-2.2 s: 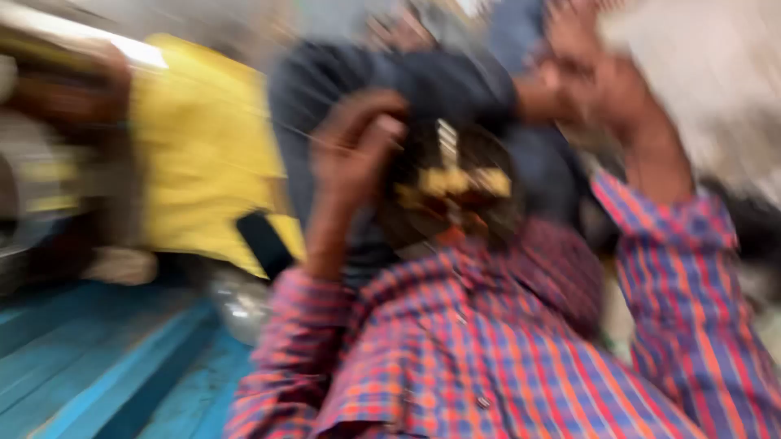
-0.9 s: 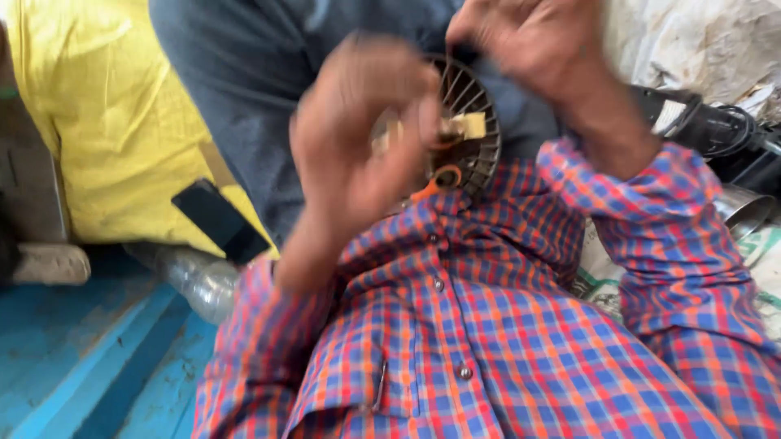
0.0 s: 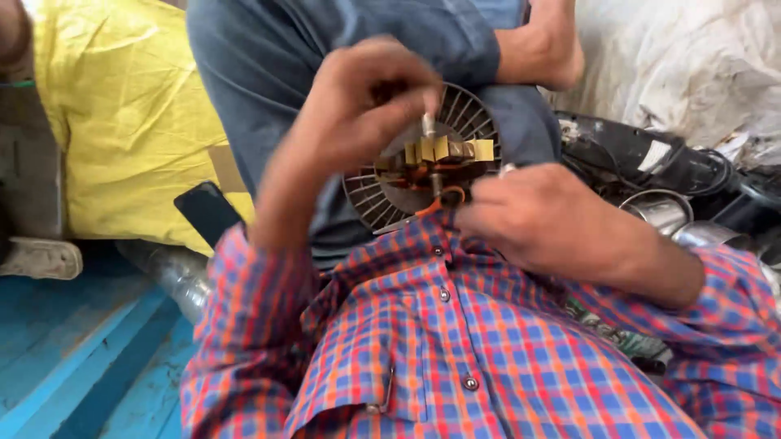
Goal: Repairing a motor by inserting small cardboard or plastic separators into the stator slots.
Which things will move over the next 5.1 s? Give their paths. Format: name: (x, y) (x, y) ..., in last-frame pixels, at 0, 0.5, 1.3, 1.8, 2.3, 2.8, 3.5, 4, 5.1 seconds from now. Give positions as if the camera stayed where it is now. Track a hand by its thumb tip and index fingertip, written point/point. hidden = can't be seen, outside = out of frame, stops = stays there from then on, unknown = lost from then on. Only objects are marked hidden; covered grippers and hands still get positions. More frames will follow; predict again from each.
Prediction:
motor stator with shaft and yellow separators: (434, 154) (433, 148) (444, 135) (433, 146) (434, 142) (433, 141) (440, 146) (434, 150) (432, 146)
left hand: (439, 121)/(449, 108) (447, 97)/(439, 81) (434, 117)/(442, 94) (441, 115)/(447, 101) (461, 88)/(449, 69) (429, 132)/(461, 101) (452, 188)/(457, 171) (434, 145)/(447, 114) (438, 99)/(430, 83)
right hand: (474, 205)/(487, 205) (483, 84)/(489, 96) (491, 173)/(503, 168) (464, 197)/(481, 192) (481, 74)/(477, 85) (493, 186)/(496, 169) (512, 118)/(515, 113) (484, 219)/(478, 217) (460, 156)/(464, 158)

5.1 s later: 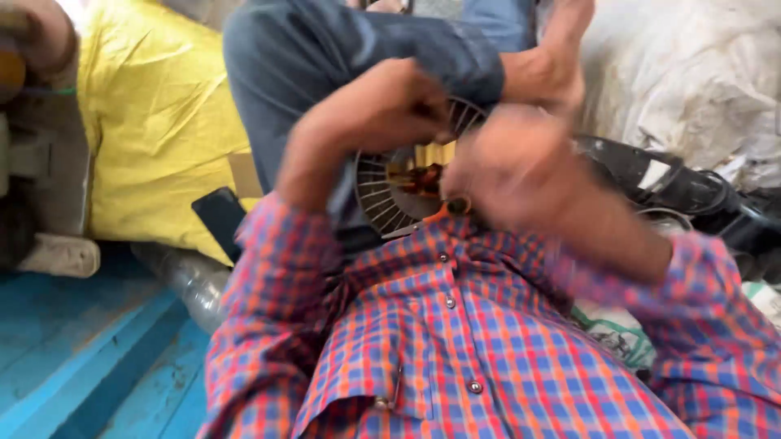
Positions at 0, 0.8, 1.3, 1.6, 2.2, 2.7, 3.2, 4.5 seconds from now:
left hand: (443, 114)/(435, 98) (427, 123)/(423, 100) (377, 131)/(412, 109) (385, 123)/(416, 107) (385, 118)/(415, 106) stops
right hand: (465, 168)/(469, 170) (512, 35)/outside (496, 59)/(517, 28) (497, 58)/(518, 28) (497, 61)/(518, 31) stops

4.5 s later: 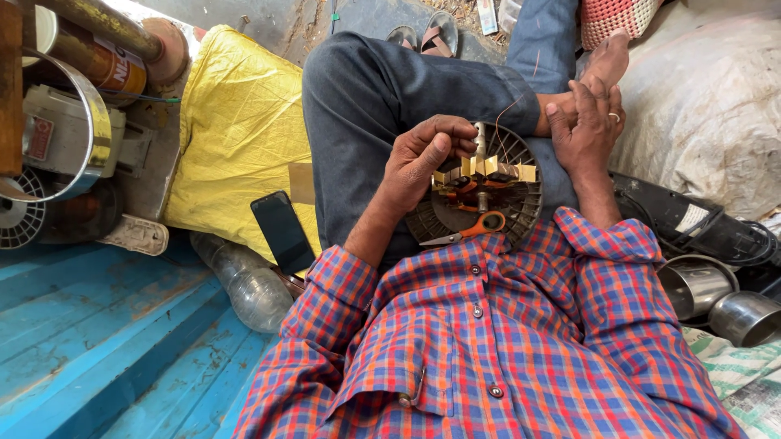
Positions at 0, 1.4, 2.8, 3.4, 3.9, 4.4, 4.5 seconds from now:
left hand: (443, 137)/(470, 133) (444, 138)/(471, 133) (444, 137)/(470, 131) (445, 137)/(471, 132) (454, 144)/(469, 133) (502, 189)/(503, 174) (502, 193)/(506, 174)
right hand: (549, 106)/(572, 84) (550, 107)/(573, 86) (550, 107)/(574, 86) (550, 108)/(573, 87) (556, 134)/(565, 76) (523, 150)/(490, 151) (526, 156)/(496, 140)

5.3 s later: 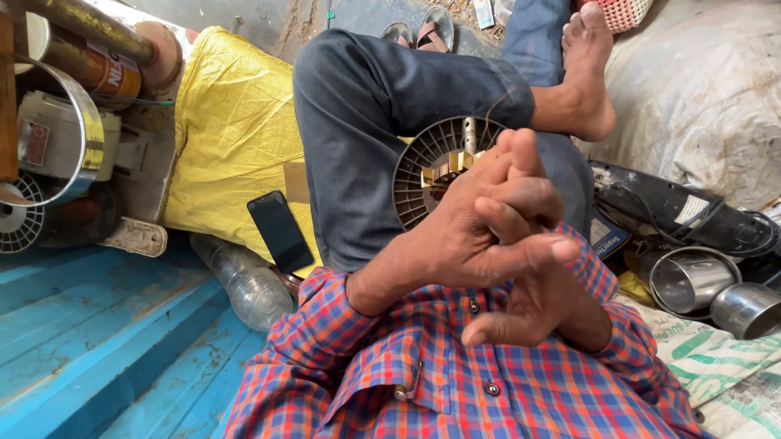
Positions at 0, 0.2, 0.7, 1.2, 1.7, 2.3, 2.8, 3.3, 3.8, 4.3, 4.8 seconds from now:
motor stator with shaft and yellow separators: (461, 166) (461, 166) (461, 166) (461, 166) (492, 172) (503, 166) (500, 167) (492, 169) (502, 159) (511, 167) (505, 153)
left hand: (563, 259)/(556, 212) (564, 264)/(575, 257) (572, 298)/(570, 159) (589, 331)/(621, 223) (489, 180)/(493, 149) (503, 186)/(505, 169) (492, 151)/(500, 134) (505, 138)/(496, 130) (527, 132)/(514, 120) (525, 141)/(520, 128) (497, 170)/(519, 139)
right hand: (471, 346)/(485, 209) (492, 369)/(494, 215) (535, 320)/(526, 174) (599, 245)/(573, 138) (559, 162)/(569, 126) (532, 176)/(524, 166) (520, 225)/(517, 222) (505, 190)/(508, 198) (506, 173)/(509, 174) (519, 133)/(524, 130) (524, 132)/(526, 132)

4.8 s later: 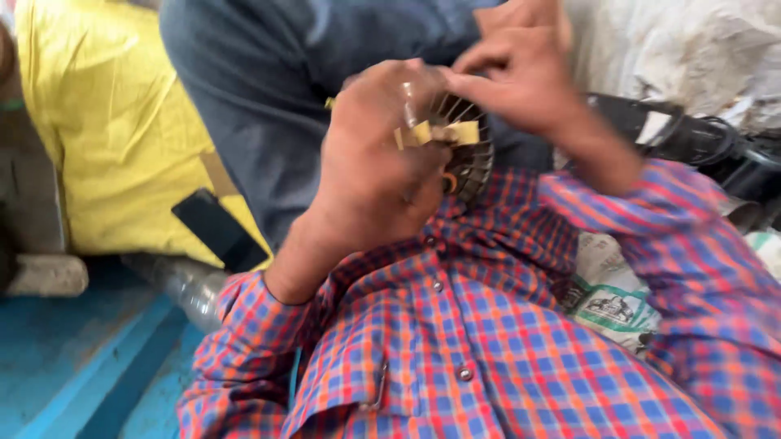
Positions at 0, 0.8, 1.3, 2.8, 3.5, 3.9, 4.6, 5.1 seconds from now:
left hand: (433, 142)/(451, 102) (447, 88)/(433, 79) (456, 83)/(440, 75) (432, 143)/(443, 107) (451, 183)/(447, 168) (432, 92)/(417, 77) (419, 107)/(431, 97) (446, 83)/(429, 79)
right hand: (462, 85)/(463, 85) (457, 173)/(459, 173) (472, 65)/(469, 60) (505, 145)/(494, 136) (545, 102)/(545, 90) (445, 68)/(465, 67) (460, 178)/(466, 177) (449, 134)/(452, 120)

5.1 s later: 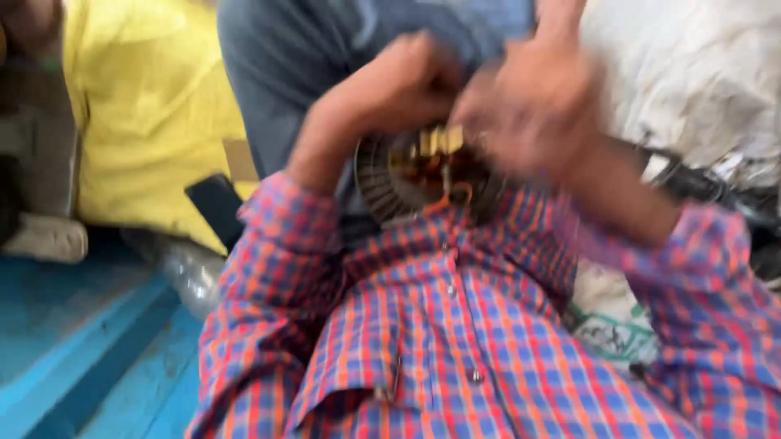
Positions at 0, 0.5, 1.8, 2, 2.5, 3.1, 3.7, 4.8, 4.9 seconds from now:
motor stator with shaft and yellow separators: (442, 144) (452, 139) (440, 144) (449, 131) (443, 143) (442, 147) (452, 139) (458, 132) (457, 143)
left hand: (470, 89)/(454, 84) (481, 94)/(466, 82) (451, 99)/(443, 91) (461, 150)/(480, 134) (452, 115)/(449, 90) (439, 121)/(444, 105) (465, 110)/(454, 98) (466, 169)/(490, 146) (485, 119)/(486, 109)
right hand: (469, 139)/(474, 125) (489, 102)/(480, 102) (471, 139)/(484, 132) (498, 178)/(499, 171) (476, 201)/(481, 195) (477, 194)/(481, 190) (465, 72)/(475, 67) (504, 105)/(509, 93) (486, 83)/(495, 75)

